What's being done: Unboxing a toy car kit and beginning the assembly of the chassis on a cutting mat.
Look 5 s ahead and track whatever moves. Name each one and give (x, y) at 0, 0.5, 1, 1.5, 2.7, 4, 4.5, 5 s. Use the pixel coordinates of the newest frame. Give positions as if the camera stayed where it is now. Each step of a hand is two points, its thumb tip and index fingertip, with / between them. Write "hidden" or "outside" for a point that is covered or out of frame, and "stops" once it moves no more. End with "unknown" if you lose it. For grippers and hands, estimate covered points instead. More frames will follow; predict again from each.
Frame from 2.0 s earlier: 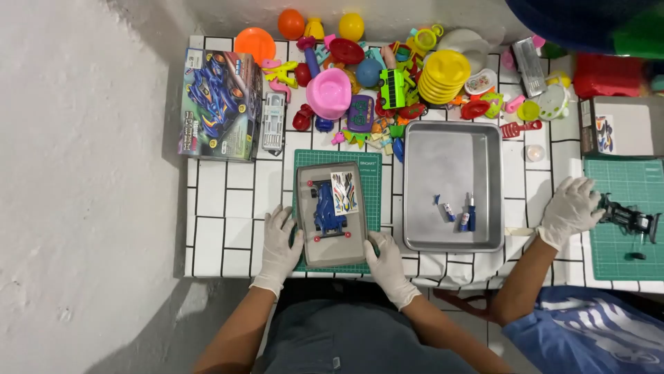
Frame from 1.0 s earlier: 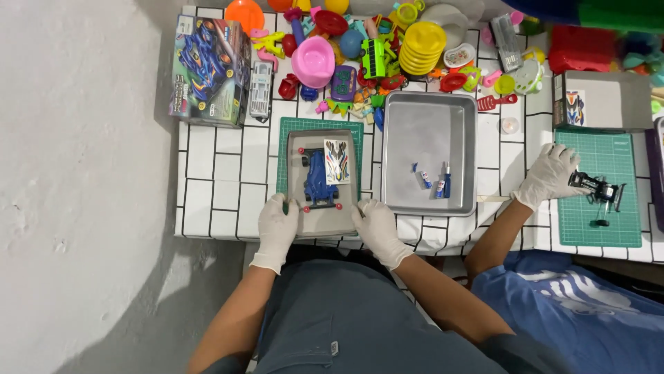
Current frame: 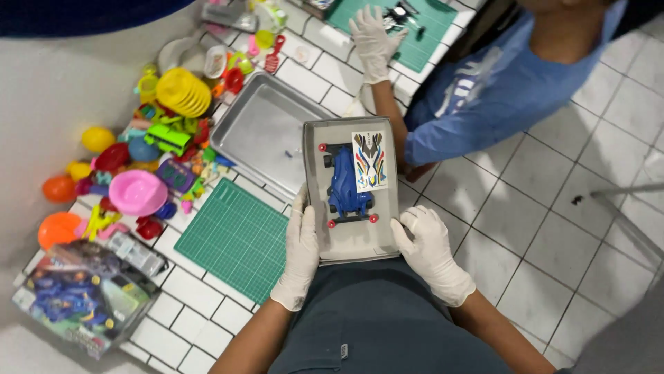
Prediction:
open cardboard box with blue toy car and stickers: (352, 190) (521, 209) outside outside outside outside outside outside
left hand: (309, 206)/(304, 184) (484, 194)/(488, 170) (636, 237)/(626, 218) outside outside outside outside (640, 149)/(638, 157)
right hand: (393, 222)/(403, 232) (510, 257)/(515, 275) (653, 315)/(662, 348) outside outside outside outside outside

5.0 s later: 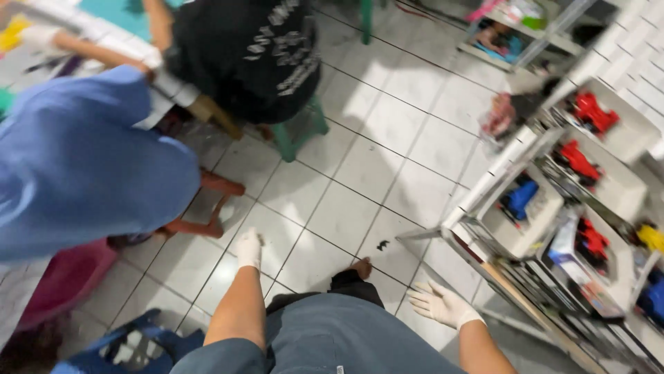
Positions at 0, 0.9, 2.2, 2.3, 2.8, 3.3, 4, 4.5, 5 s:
left hand: (251, 230)/(261, 236) outside outside outside outside outside outside outside outside
right hand: (431, 281)/(416, 286) (204, 321)/(218, 300) outside outside outside outside outside outside outside

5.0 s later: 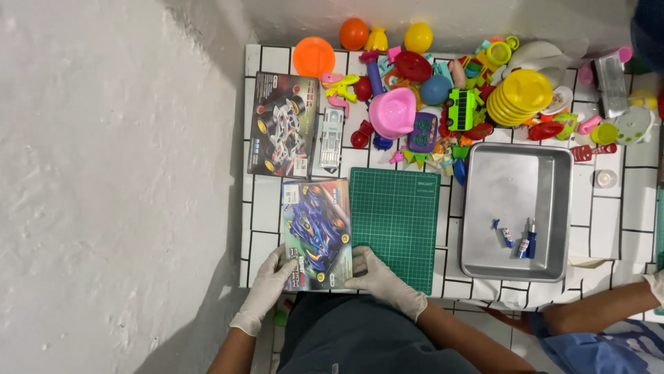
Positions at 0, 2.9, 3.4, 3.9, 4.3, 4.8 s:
right hand: (342, 284)/(348, 255) (355, 298)/(355, 318) (366, 296)/(361, 273) (351, 276)/(349, 255) (353, 278)/(358, 242) (352, 274)/(366, 236)

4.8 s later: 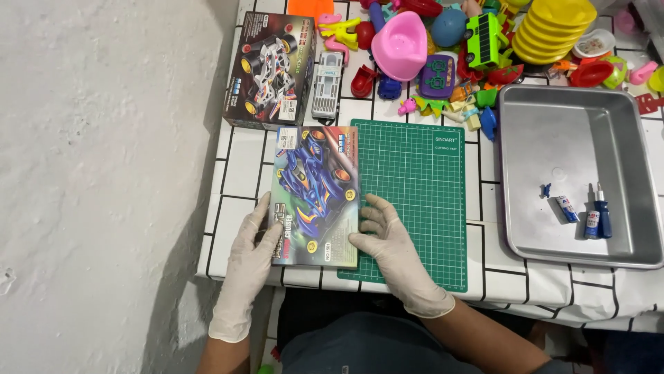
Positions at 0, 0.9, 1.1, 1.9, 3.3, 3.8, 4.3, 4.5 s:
kit box lid with blue car artwork: (315, 195) (314, 190) (313, 187) (249, 179) (264, 197) (273, 198) stops
plain cardboard kit box base: hidden hidden (353, 209) (403, 204) (560, 130) (553, 111) (619, 84) outside
black toy car chassis: hidden hidden hidden (386, 227) (523, 178) stops
red toy car body shell: hidden hidden hidden (417, 200) (530, 145) stops
white-backed sticker sheet: hidden hidden hidden (431, 246) (546, 190) (539, 198) stops
left hand: (279, 224)/(266, 194) (300, 257)/(283, 212) (305, 258)/(279, 211) (267, 265)/(240, 231) (261, 257)/(270, 270) (270, 259)/(284, 272) (267, 275)/(280, 299) (273, 264)/(283, 258)
right hand: (346, 240)/(367, 195) (362, 232)/(368, 195) (354, 224)/(364, 215) (467, 208)/(453, 190) (569, 151)/(583, 130) (570, 147)/(580, 141) (634, 132)/(652, 118) outside

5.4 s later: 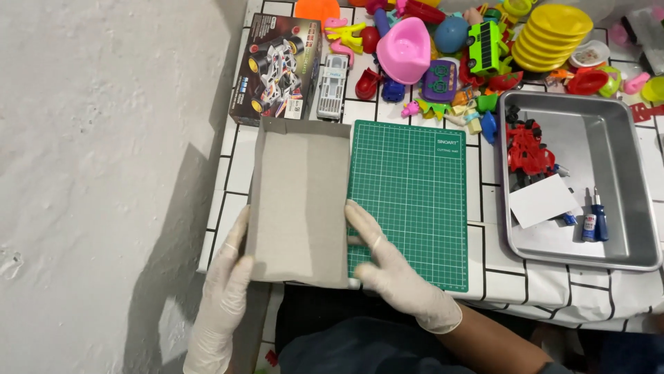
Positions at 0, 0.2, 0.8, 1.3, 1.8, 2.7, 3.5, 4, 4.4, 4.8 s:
plain cardboard kit box base: (301, 203) (289, 208) (298, 191) (297, 189) (298, 189) (300, 185) (271, 196) stops
red toy car body shell: (529, 150) (529, 150) (529, 150) (529, 150) (529, 150) (529, 150) (529, 150) (529, 150) (542, 139) (545, 142)
left hand: (250, 254)/(246, 210) (222, 243)/(236, 211) (245, 237)/(252, 206) (273, 255)/(252, 205) (266, 254)/(249, 210) (257, 243)/(251, 214) (233, 246)/(224, 216) (347, 283)/(344, 238) (384, 256)/(387, 230) (383, 256)/(387, 232)
right hand: (358, 266)/(350, 206) (326, 294)/(333, 209) (325, 263)/(332, 214) (328, 263)/(331, 211) (331, 260)/(327, 215) (333, 255)/(325, 227) (299, 277)/(296, 246) (536, 190)/(546, 177) (523, 174)/(543, 174) (525, 174)/(541, 177)

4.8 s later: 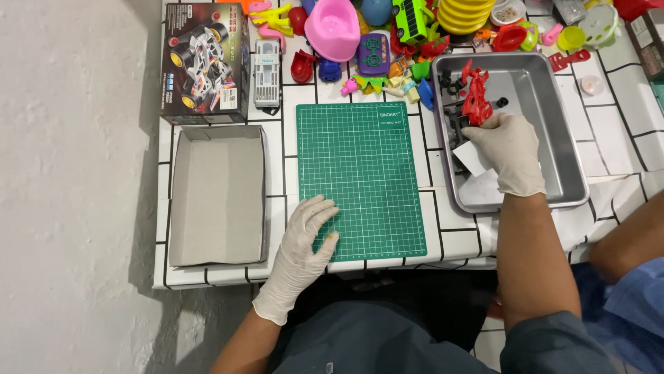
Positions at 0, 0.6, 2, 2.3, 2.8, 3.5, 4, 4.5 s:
black toy car chassis: (456, 130) (464, 134) (357, 172) (350, 173) (347, 174) (344, 178) (340, 175) (342, 168)
left hand: (337, 232)/(336, 207) (339, 231)/(340, 209) (356, 215)/(338, 170) (357, 212)/(345, 167) stops
right hand: (464, 132)/(479, 132) (456, 154)/(475, 131) (364, 180)/(374, 155) (361, 191)/(375, 164) (363, 220)/(367, 169) (365, 215)/(365, 170) stops

